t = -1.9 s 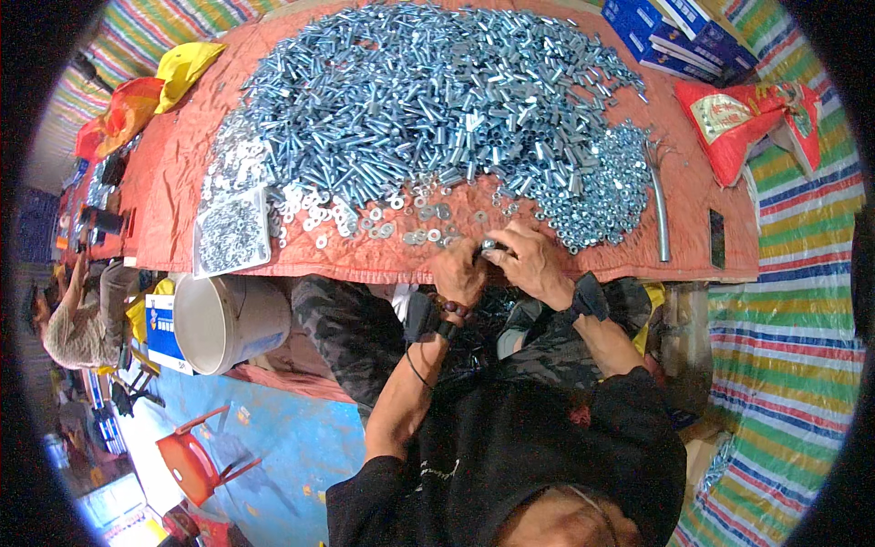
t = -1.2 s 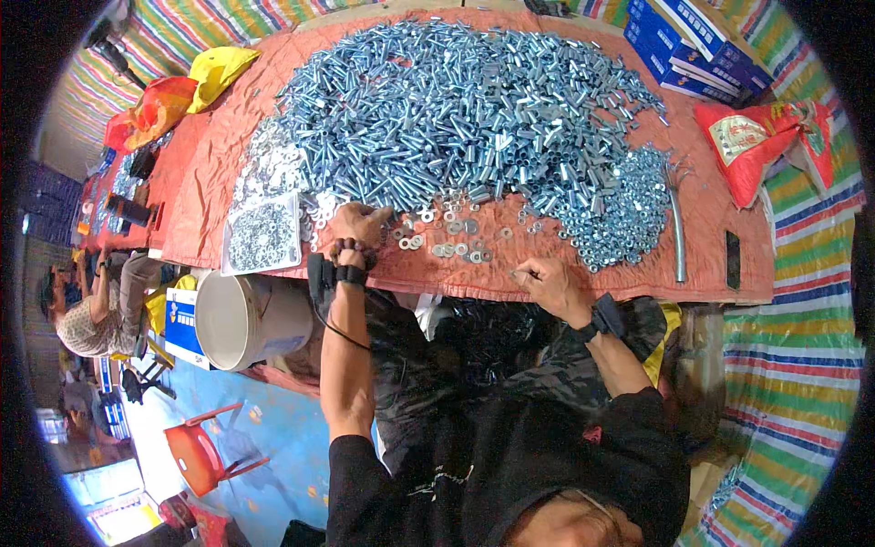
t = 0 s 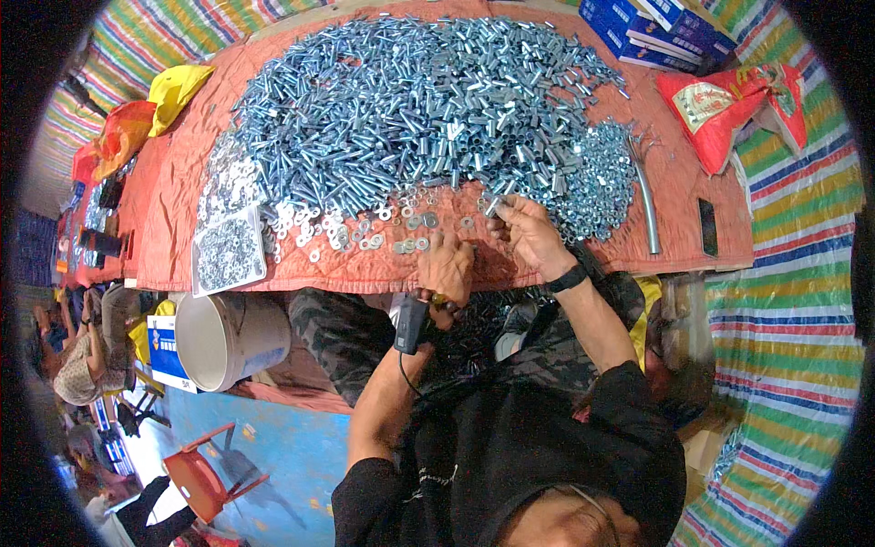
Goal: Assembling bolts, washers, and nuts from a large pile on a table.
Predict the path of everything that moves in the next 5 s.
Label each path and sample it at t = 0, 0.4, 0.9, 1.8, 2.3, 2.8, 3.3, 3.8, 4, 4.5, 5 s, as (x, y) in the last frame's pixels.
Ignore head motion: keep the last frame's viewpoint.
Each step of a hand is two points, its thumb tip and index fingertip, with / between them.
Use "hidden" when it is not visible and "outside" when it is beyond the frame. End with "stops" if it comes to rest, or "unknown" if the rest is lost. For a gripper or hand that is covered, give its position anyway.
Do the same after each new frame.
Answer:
steel sleeve tube: (492, 206) (494, 220) (482, 246) hidden hidden hidden hidden hidden hidden hidden hidden
small steel washer: hidden hidden hidden hidden hidden hidden (494, 222) (492, 233) (488, 239) (478, 247) (472, 250)
right hand: (500, 206)/(494, 205) (501, 221)/(495, 215) (479, 257)/(483, 245) (502, 212)/(501, 216) (495, 207)/(495, 207) (498, 216)/(494, 214) (503, 220)/(499, 217) (496, 231)/(495, 226) (493, 236)/(491, 231) (488, 244)/(486, 237) (477, 248)/(476, 246)

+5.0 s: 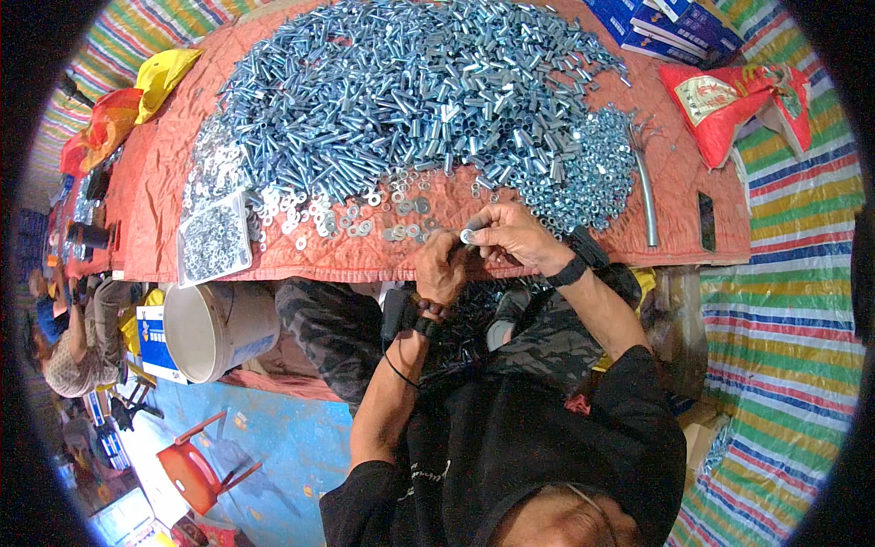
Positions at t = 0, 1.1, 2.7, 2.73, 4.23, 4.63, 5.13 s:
steel bolt: (462, 242) (459, 240) (463, 241) (463, 243) (483, 301) hidden hidden
steel hex nut: hidden (520, 202) (471, 236) (471, 237) (489, 298) hidden hidden
left hand: (462, 248)/(461, 239) (462, 244)/(459, 238) (464, 250)/(460, 240) (464, 251)/(460, 241) (481, 307)/(477, 298) (376, 359)/(360, 340) unknown
right hand: (471, 235)/(470, 233) (527, 213)/(531, 208) (472, 259)/(478, 233) (473, 259)/(478, 225) (509, 230)/(506, 228) stops

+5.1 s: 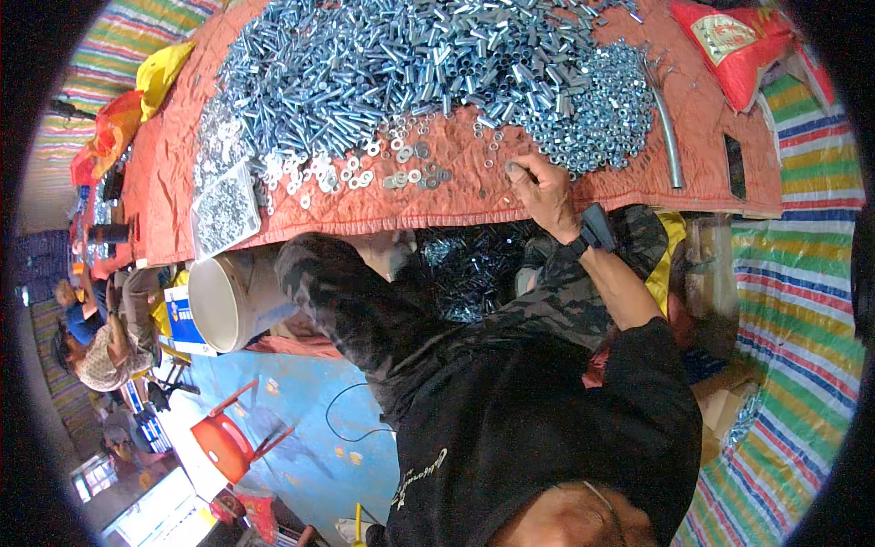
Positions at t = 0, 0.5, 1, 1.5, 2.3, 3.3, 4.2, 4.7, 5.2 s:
steel bolt: hidden hidden hidden hidden hidden hidden hidden (396, 156) (427, 167)
steel sleeve tube: hidden hidden hidden hidden hidden hidden hidden (446, 116) (445, 134)
right hand: (512, 170)/(513, 166) (535, 187)/(540, 195) (541, 200)/(549, 208) (530, 204)/(539, 208) (522, 178)/(529, 177) (452, 247)/(456, 236) (454, 176)/(458, 186) (446, 125)/(454, 129) (451, 139)/(444, 119)

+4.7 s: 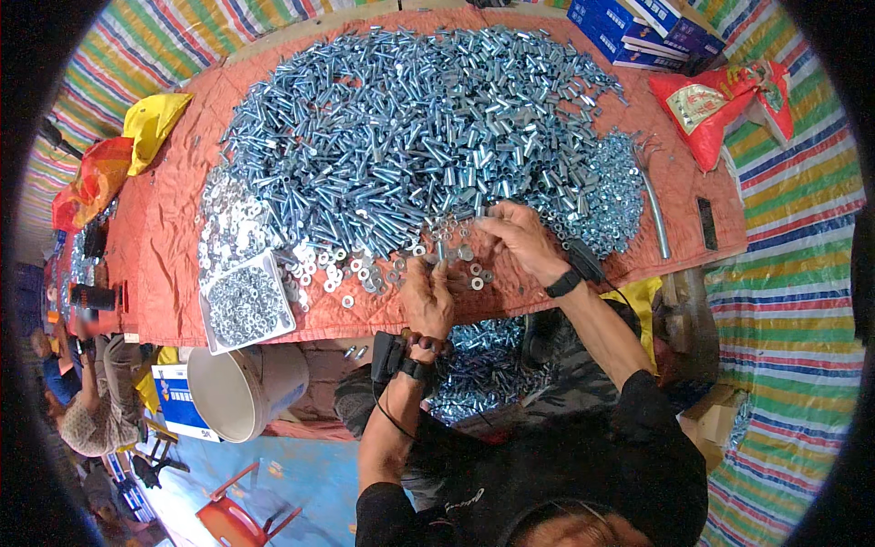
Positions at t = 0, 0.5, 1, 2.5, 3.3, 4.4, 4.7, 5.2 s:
steel bolt: (440, 253) (475, 265) (477, 278) (467, 292) (467, 294) (468, 300) (471, 293) (476, 293)
steel sleeve tube: (481, 213) (493, 236) (489, 271) hidden hidden hidden hidden hidden
small steel washer: hidden hidden hidden hidden (468, 251) (474, 291) (477, 286) (481, 290)
left hand: (441, 264)/(438, 262) (469, 274)/(464, 269) (478, 289)/(477, 270) (474, 293)/(472, 277) (474, 295)/(469, 286) (472, 301)/(468, 292) (472, 297)/(468, 290) (474, 302)/(476, 289)
right hand: (483, 223)/(487, 225) (500, 241)/(489, 220) (491, 285)/(487, 259) (478, 234)/(479, 226) (479, 251)/(479, 242) (477, 287)/(477, 287) (518, 245)/(519, 241) (552, 231)/(555, 228)

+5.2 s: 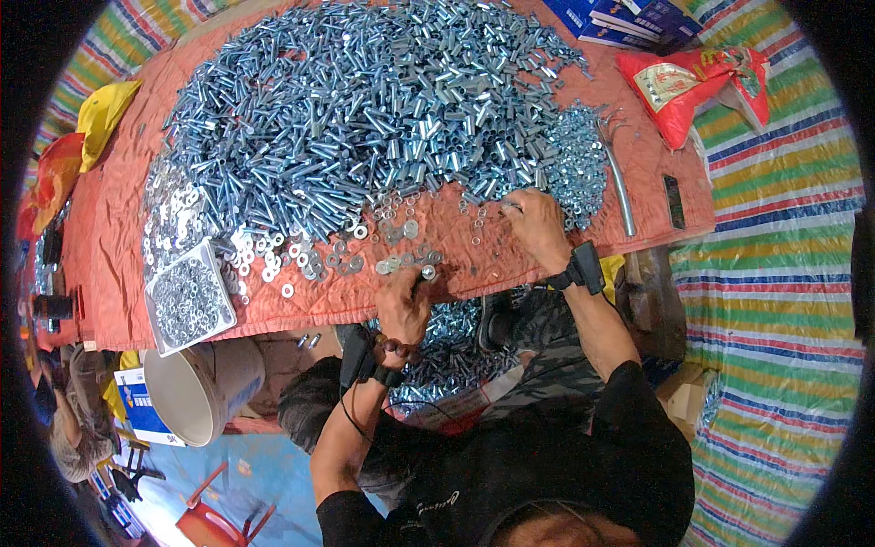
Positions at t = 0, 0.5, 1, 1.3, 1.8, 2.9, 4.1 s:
steel hex nut: hidden hidden (433, 261) (430, 269) (430, 269) (426, 267) (445, 278)
right hand: (505, 208)/(509, 203) (494, 200)/(499, 196) (446, 267)/(445, 257) (443, 276)/(440, 266) (433, 282)/(436, 263) (447, 298)/(443, 244) (424, 247)/(421, 237)

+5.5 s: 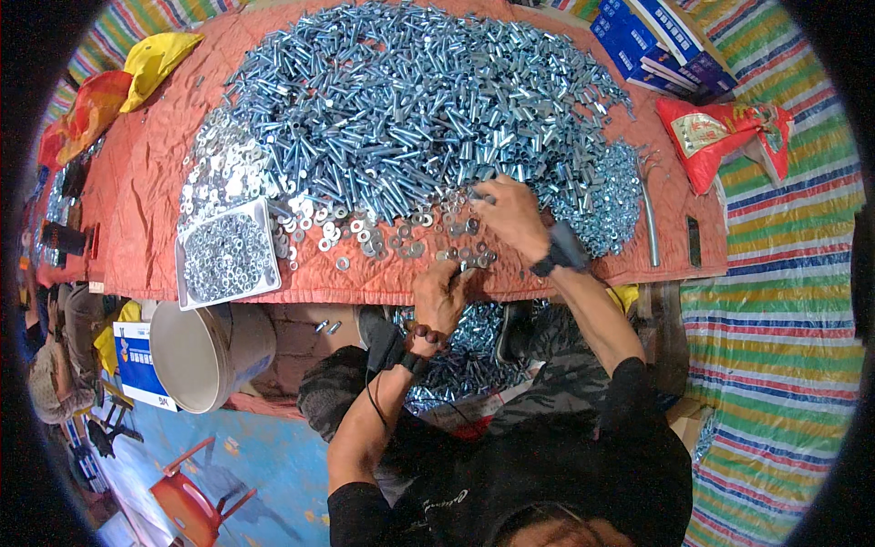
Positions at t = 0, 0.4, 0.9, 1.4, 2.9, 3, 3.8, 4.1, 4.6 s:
steel sleeve tube: (483, 198) (499, 249) (484, 262) (478, 268) hidden hidden hidden hidden hidden
left hand: (468, 273)/(456, 274) (469, 271)/(467, 260) (469, 276)/(470, 259) (466, 280)/(466, 255) (458, 281)/(461, 265) (457, 281)/(461, 265) (450, 271)/(451, 262) (457, 272)/(460, 260) (458, 278)/(458, 263)
right hand: (478, 200)/(480, 185) (499, 251)/(488, 247) (495, 268)/(486, 236) (492, 272)/(484, 239) (472, 221)/(468, 212) (472, 222)/(468, 215) (706, 124)/(702, 124) (659, 155)/(653, 156) (470, 260)/(471, 255)

